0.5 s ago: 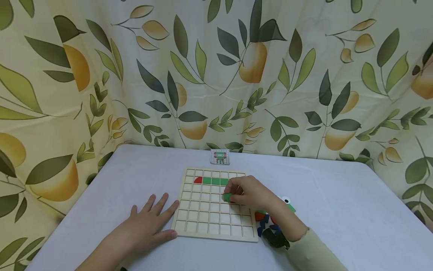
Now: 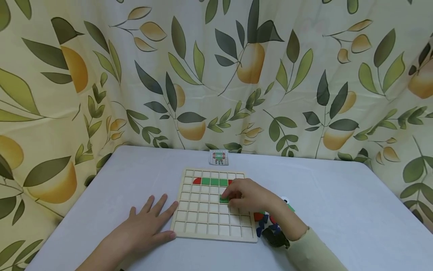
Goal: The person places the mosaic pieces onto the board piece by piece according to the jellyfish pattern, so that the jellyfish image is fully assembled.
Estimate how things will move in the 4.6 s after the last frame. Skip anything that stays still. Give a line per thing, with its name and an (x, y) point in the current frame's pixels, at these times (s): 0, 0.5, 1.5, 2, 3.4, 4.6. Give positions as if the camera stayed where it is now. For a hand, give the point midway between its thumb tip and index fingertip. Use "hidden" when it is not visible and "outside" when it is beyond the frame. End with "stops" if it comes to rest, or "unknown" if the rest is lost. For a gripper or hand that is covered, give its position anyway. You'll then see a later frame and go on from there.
green square tile: (261, 209) (261, 209) (258, 207) (248, 196) (213, 198) (214, 198)
right hand: (234, 199) (259, 199) (263, 208) (255, 194) (220, 196) (278, 210)

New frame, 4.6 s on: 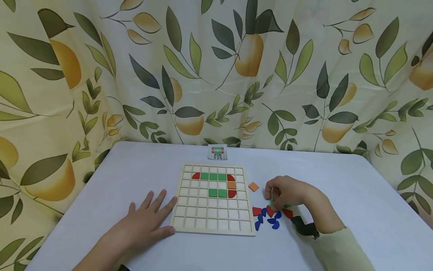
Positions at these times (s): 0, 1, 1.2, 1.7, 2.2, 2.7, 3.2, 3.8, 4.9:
green square tile: (273, 203) (271, 201) (266, 195) (237, 189) (205, 190) (201, 193) stops
red quarter-circle tile: (270, 212) (270, 212) (270, 212) (270, 212) hidden hidden hidden (263, 202) (218, 183)
right hand: (277, 205) (278, 200) (275, 195) (244, 188) (214, 188) (211, 190) (245, 178) (268, 199) (225, 183)

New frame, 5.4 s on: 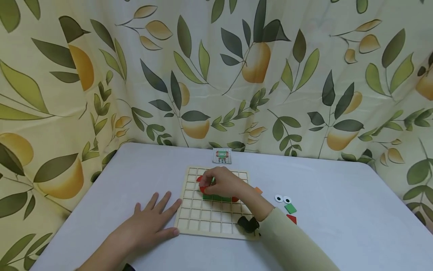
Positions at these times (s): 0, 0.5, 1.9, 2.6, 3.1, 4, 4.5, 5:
orange square tile: (258, 190) (258, 190) (258, 190) (258, 190) (258, 190) (255, 190) (251, 185) (242, 185)
right hand: (210, 189) (205, 190) (250, 176) (265, 176) (272, 185) (262, 189) (256, 183) (248, 183)

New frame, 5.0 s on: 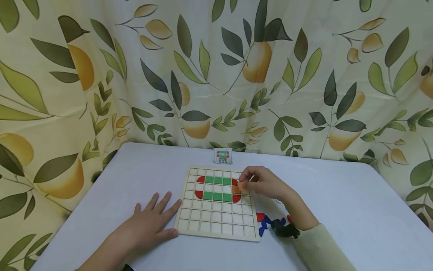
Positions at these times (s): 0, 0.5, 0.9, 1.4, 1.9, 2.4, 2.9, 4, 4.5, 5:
orange square tile: (243, 186) (217, 185) (201, 185) stops
round white eye piece: (279, 199) (279, 199) (279, 199) (279, 199) (279, 199) (279, 199) (261, 197) stops
round white eye piece: (288, 201) (288, 201) (288, 201) (288, 201) (288, 201) (289, 199) hidden (250, 181) (232, 185) (226, 188)
right hand: (248, 184) (224, 183) (209, 184) (210, 181) (257, 178) (289, 194) (272, 195) (256, 180) (239, 184) (234, 186)

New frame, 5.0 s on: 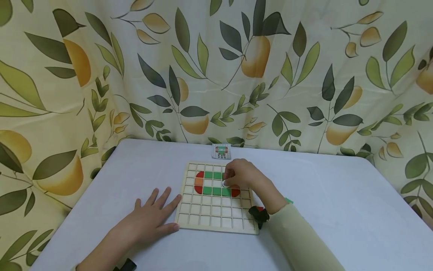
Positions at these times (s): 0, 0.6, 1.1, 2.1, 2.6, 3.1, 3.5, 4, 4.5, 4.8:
green square tile: (289, 201) (289, 201) (289, 201) (289, 201) (289, 201) (289, 201) (286, 200) (282, 200) (279, 199) (262, 188)
round white eye piece: (260, 193) (260, 193) (256, 185) (206, 178) (207, 182) stops
red quarter-circle tile: (290, 213) (290, 213) (290, 213) (290, 213) (290, 213) (290, 213) (290, 213) (290, 213) (284, 206) (277, 202)
blue half-circle piece: (281, 215) (281, 215) (281, 215) (281, 215) (281, 215) (281, 215) (281, 215) (281, 215) (276, 210) (259, 196)
right hand: (233, 181) (264, 188) (261, 186) (215, 176) (216, 177) (257, 189) (266, 209) (280, 207) (281, 210) (267, 195)

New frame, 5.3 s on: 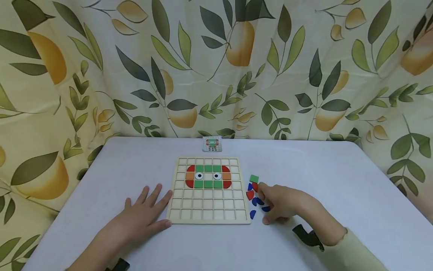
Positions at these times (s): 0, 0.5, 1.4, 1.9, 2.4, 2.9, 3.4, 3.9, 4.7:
green square tile: (254, 178) (254, 178) (223, 172) (209, 190) (206, 193) stops
red quarter-circle tile: (256, 187) (256, 187) (256, 187) (256, 187) (256, 187) (253, 181) (251, 175) (248, 170) (220, 182)
right hand: (267, 208) (261, 182) (230, 171) (218, 187) (213, 193) (229, 183) (258, 185) (255, 171) (228, 181)

